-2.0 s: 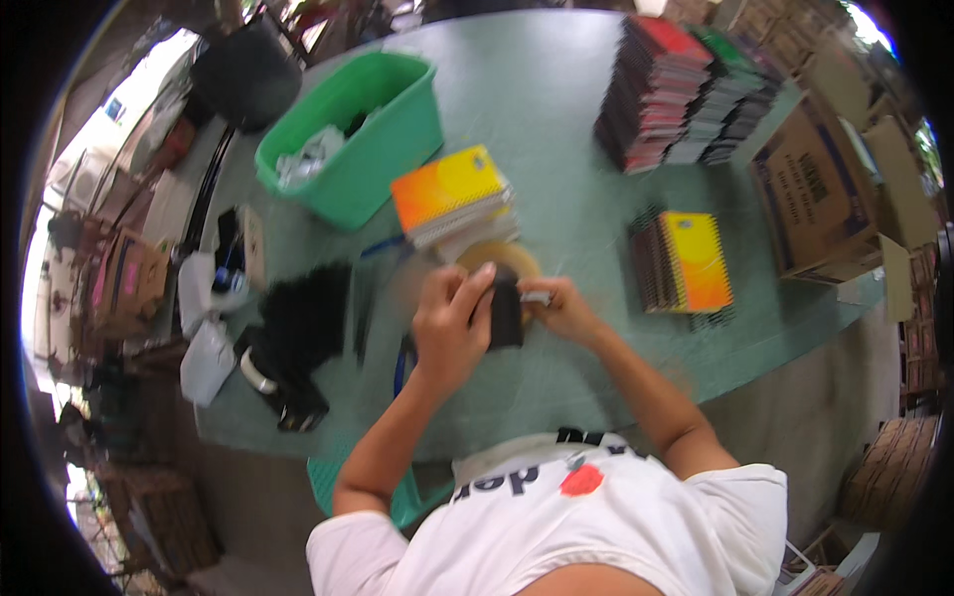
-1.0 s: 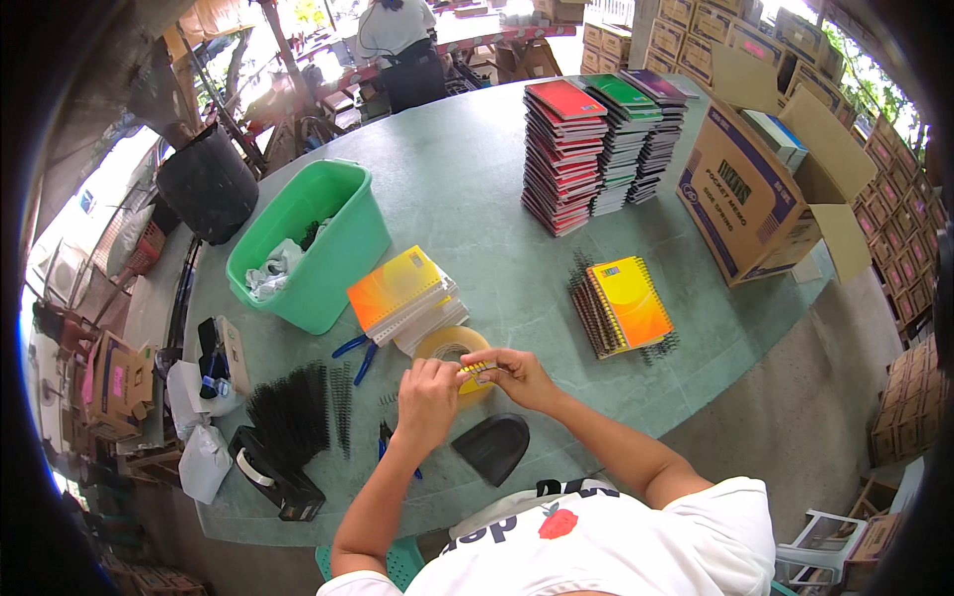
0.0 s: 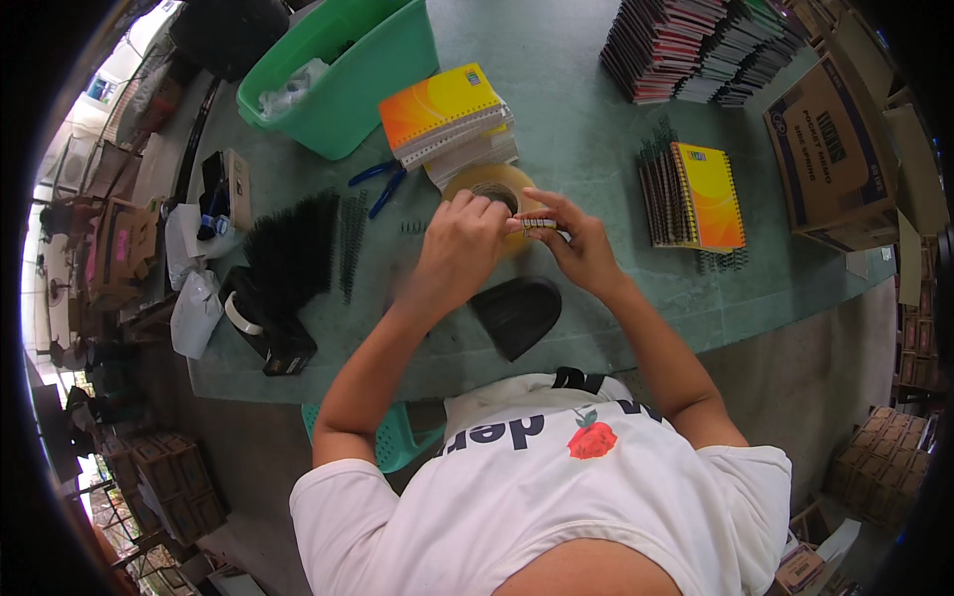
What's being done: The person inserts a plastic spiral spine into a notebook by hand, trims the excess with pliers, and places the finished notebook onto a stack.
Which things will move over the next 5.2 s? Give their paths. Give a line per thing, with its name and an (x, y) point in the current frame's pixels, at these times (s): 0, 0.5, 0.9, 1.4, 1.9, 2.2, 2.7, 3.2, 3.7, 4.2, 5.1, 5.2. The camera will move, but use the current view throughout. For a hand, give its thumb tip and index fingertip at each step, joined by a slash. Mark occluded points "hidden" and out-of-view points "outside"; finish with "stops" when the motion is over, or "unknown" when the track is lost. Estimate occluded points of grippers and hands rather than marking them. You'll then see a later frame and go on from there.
yellow-orange spiral notebook: (504, 232) (488, 229) (479, 228) (502, 228) (707, 189) (710, 200) (651, 152) stops
black plastic spiral coil: hidden hidden hidden hidden hidden hidden hidden hidden hidden (286, 243) (380, 189) (381, 188)
left hand: (515, 228)/(505, 215) (543, 232)/(541, 209) (545, 232)/(547, 214) (545, 227)/(552, 200) (467, 232)/(466, 214) (462, 234)/(462, 216) (374, 265)/(361, 262) (352, 285)/(339, 281) (329, 275)/(321, 284) (271, 246)/(264, 239) (406, 179)/(405, 162) (410, 180)/(404, 158)
right hand: (533, 227)/(525, 208) (537, 230)/(541, 217) (545, 230)/(542, 214) (561, 230)/(555, 215) (697, 237)/(714, 211) (665, 159)/(703, 140) (512, 115)/(490, 92) (426, 140)/(398, 145) (426, 137)/(401, 136) (424, 140)/(394, 132) (416, 134)/(392, 128) (415, 132)/(391, 125)

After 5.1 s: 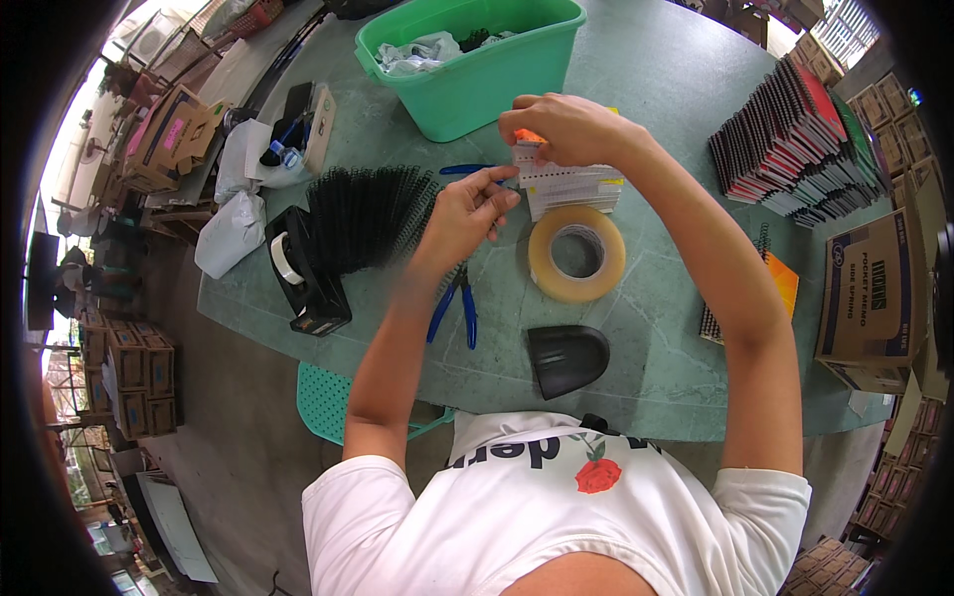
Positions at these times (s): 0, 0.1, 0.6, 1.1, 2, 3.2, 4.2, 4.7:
yellow-orange spiral notebook: (566, 137) (568, 137) (594, 162) (579, 250) (584, 253) (569, 255) (580, 252) (580, 260)
black rounded rubber pad: (566, 359) (566, 359) (566, 359) (566, 359) (566, 359) (538, 234) (596, 276) (546, 305)
black plastic spiral coil: (484, 192) (486, 192) (470, 205) (475, 246) (482, 238) (505, 234) (518, 220) hidden
left hand: (517, 194)/(516, 175) (519, 196)/(517, 171) (499, 214)/(497, 168) (518, 249)/(510, 236) (516, 241)/(509, 227) (533, 247)/(553, 223) (576, 255)/(598, 232) (557, 257)/(558, 239)
right hand: (538, 153)/(517, 137) (538, 151)/(519, 135) (585, 175)/(570, 149) (563, 246)/(555, 230) (543, 240)/(544, 227) (596, 255)/(594, 240) (606, 271)/(598, 249) (600, 290)/(595, 281)

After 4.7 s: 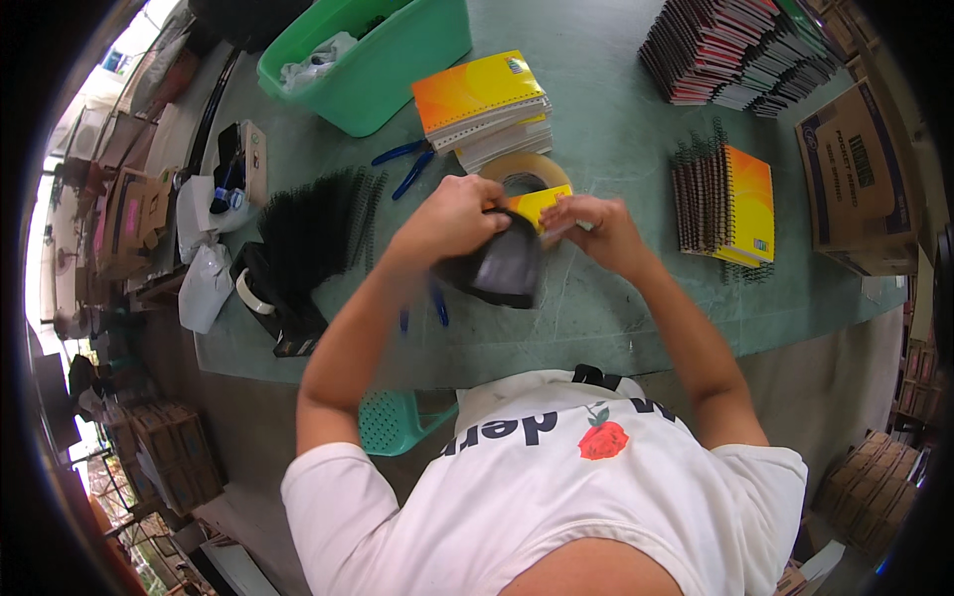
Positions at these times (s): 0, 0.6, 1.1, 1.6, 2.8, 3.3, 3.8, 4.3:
yellow-orange spiral notebook: (529, 209) (539, 215) (550, 196) (524, 212) (539, 202) (527, 200) (535, 210) (515, 211)
black rounded rubber pad: (496, 262) (505, 250) (471, 160) (526, 301) (544, 238) (556, 272) (544, 314) (544, 314)
black plastic spiral coil: hidden hidden hidden (476, 208) (490, 194) (508, 188) (512, 202) (506, 195)
left hand: (500, 212)/(497, 193) (492, 202)/(489, 188) (446, 135)/(422, 93) (539, 271)/(539, 244) (531, 218)/(544, 191) (557, 242)/(564, 221) (547, 208)/(545, 185) (586, 215)/(584, 201)
right hand: (558, 233)/(549, 225) (571, 231)/(562, 222) (553, 199)/(547, 180) (553, 209)/(552, 196) (573, 212)/(565, 193) (573, 211)/(558, 185) (572, 202)/(564, 188) (575, 214)/(574, 202)

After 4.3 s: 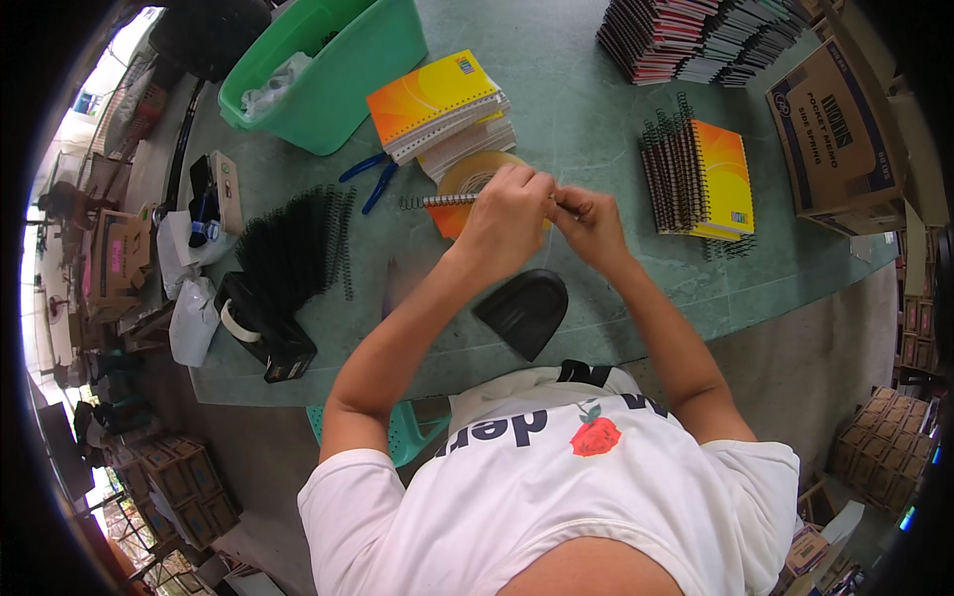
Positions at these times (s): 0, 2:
yellow-orange spiral notebook: (480, 213) (717, 171)
black plastic spiral coil: (470, 198) (691, 168)
left hand: (552, 208)/(548, 194) (328, 258)/(322, 271)
right hand: (543, 207)/(540, 195) (464, 112)/(427, 105)

